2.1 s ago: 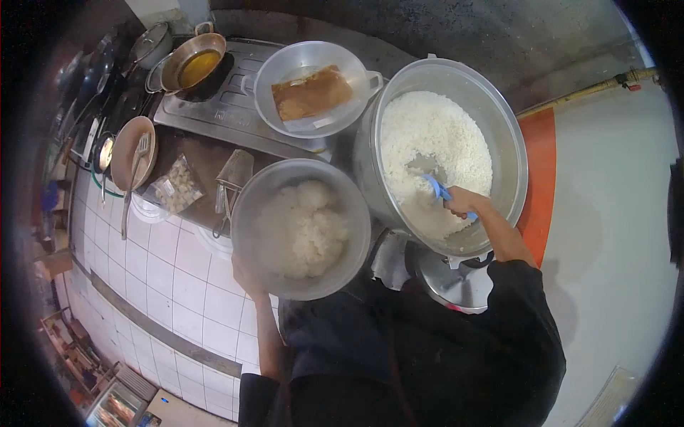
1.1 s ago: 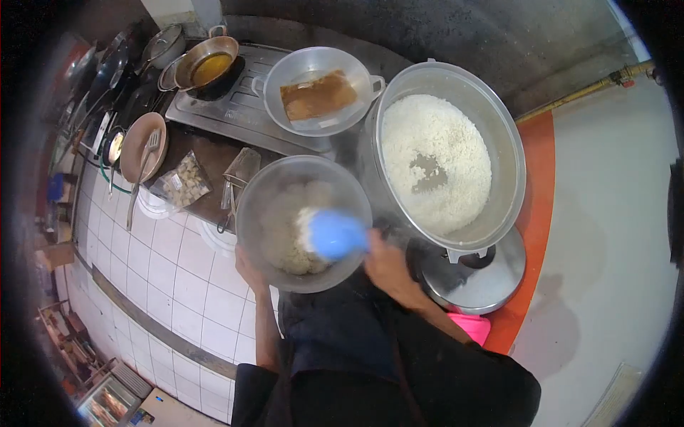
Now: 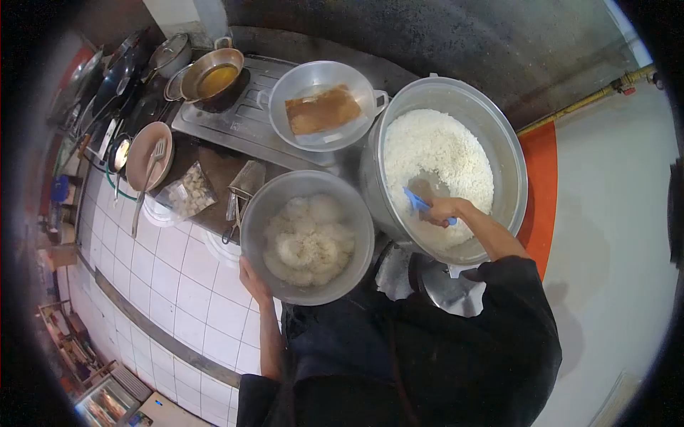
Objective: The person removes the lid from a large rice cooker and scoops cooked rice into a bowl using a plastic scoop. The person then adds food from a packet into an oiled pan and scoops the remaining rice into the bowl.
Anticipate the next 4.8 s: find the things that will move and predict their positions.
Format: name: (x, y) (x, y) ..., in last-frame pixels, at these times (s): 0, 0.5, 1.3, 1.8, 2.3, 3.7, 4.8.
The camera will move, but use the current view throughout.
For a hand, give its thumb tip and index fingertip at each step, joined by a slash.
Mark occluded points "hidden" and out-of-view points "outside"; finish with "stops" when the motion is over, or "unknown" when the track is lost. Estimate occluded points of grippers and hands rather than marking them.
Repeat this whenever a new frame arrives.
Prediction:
blue plastic scoop: (418, 202) (451, 217) (454, 152) (434, 167) (426, 208) (477, 192) (448, 223)
right hand: (424, 220)/(428, 219) (459, 230)/(449, 221) (463, 172)/(468, 173) (449, 179)/(444, 172) (432, 224)/(428, 219) (494, 193)/(497, 193) (469, 249)/(463, 249)

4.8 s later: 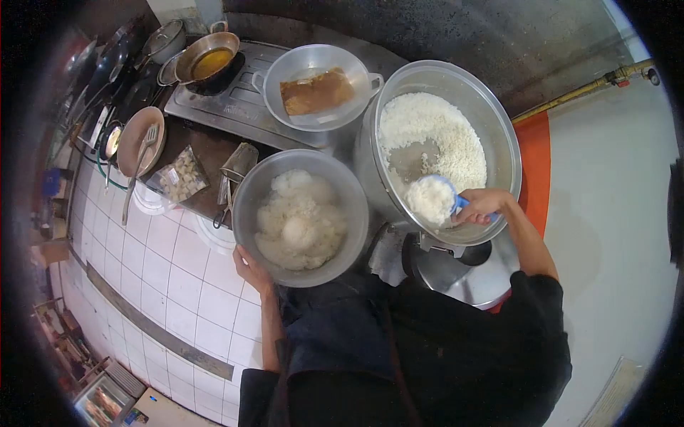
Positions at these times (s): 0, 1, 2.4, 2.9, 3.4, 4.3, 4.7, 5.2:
blue plastic scoop: (445, 201) (460, 182) (448, 186) (447, 167) (422, 199) (397, 173) (401, 148) (435, 192)
right hand: (467, 227)/(460, 228) (478, 188)/(478, 185) (454, 219)/(442, 198) (461, 186)/(464, 181) (425, 207)/(421, 205) (422, 203)/(425, 183) (413, 166)/(412, 157) (450, 226)/(446, 222)

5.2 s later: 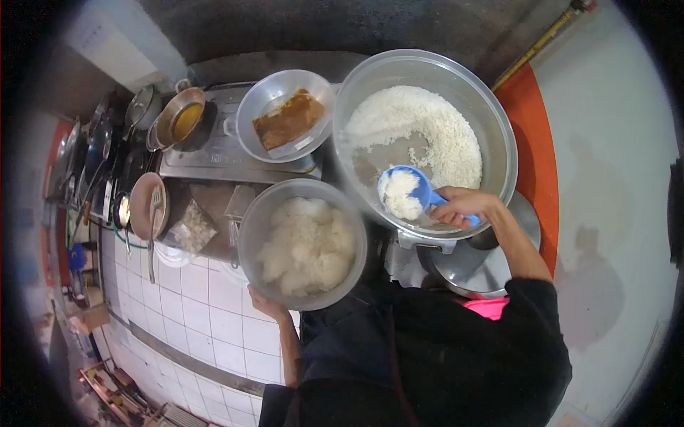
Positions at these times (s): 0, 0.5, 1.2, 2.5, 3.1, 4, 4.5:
blue plastic scoop: (415, 193) (374, 157) (376, 114) (315, 220) (323, 251) (294, 276) (293, 278)
left hand: (253, 286)/(262, 280) (255, 284)/(261, 279) (250, 286)/(259, 279) (246, 293)/(248, 282) (175, 253)/(176, 251) (195, 252)/(187, 246) (194, 250)/(193, 249)
right hand: (438, 224)/(434, 221) (404, 186)/(409, 161) (400, 124)/(401, 122) (341, 240)/(341, 227) (331, 277)/(338, 263) (296, 302)/(304, 291) (295, 303)/(305, 295)

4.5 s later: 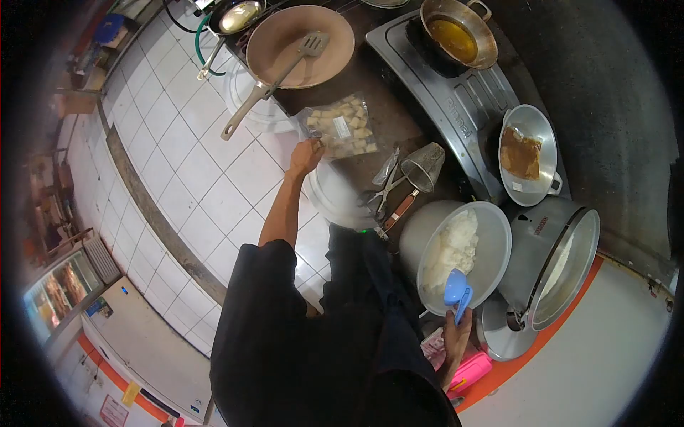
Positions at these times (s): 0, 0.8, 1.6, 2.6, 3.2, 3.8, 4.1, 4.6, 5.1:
blue plastic scoop: (457, 290) (457, 292) (458, 291) (467, 301) (461, 313) (463, 311) (463, 312) (480, 313) (511, 320)
clear packet of food cubes: (340, 127) (345, 128) (344, 130) (385, 134) (385, 134) (385, 134) (385, 134) (385, 134) (363, 132)
handful of pale food cubes: hidden hidden (326, 154) (457, 39) (443, 35) (456, 40) stops
left hand: (325, 149)/(318, 143) (343, 158)/(337, 146) (331, 155)/(328, 148) (457, 35)/(458, 34) (445, 31)/(442, 29) (451, 37)/(447, 33) (464, 31)/(456, 24) (368, 110)/(360, 101) (391, 153)/(383, 137)
right hand: (451, 314)/(456, 309) (452, 314)/(459, 306) (452, 312)/(461, 308) (458, 319)/(464, 317) (451, 331)/(455, 329) (454, 329)/(458, 330) (453, 330)/(456, 331) (470, 331)/(474, 329) (500, 336)/(497, 334)

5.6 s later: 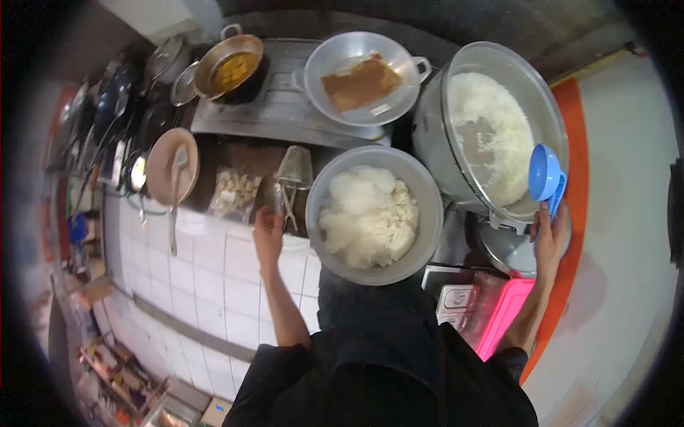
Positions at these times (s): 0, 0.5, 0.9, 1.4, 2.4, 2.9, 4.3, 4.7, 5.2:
blue plastic scoop: (546, 177) (557, 157) (518, 109) (480, 86) (492, 169) (432, 209) (482, 122) (484, 168) (440, 213)
left hand: (279, 213)/(267, 205) (355, 216)/(337, 207) (474, 207)/(461, 183) (334, 251)/(309, 251) (332, 253)/(318, 247) stops
right hand: (547, 203)/(545, 202) (561, 180)/(558, 177) (526, 123)/(531, 119) (498, 97)/(496, 92) (507, 188)/(511, 182) (462, 223)/(460, 205) (502, 133)/(502, 135) (500, 189)/(502, 184) (466, 231)/(464, 201)

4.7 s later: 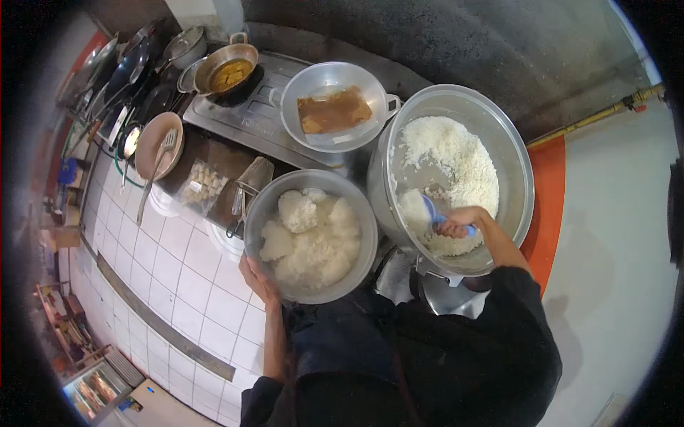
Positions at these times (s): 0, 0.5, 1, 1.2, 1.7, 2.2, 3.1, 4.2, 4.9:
blue plastic scoop: (430, 212) (359, 243) (476, 138) (463, 141) (441, 143) (414, 203) (435, 175) (375, 258) (460, 135)
right hand: (443, 236)/(446, 231) (384, 267)/(389, 237) (481, 154)/(483, 156) (467, 157)/(467, 164) (455, 166)/(455, 168) (427, 223)/(431, 221) (446, 191)/(448, 179) (402, 279)/(401, 254) (463, 153)/(472, 148)

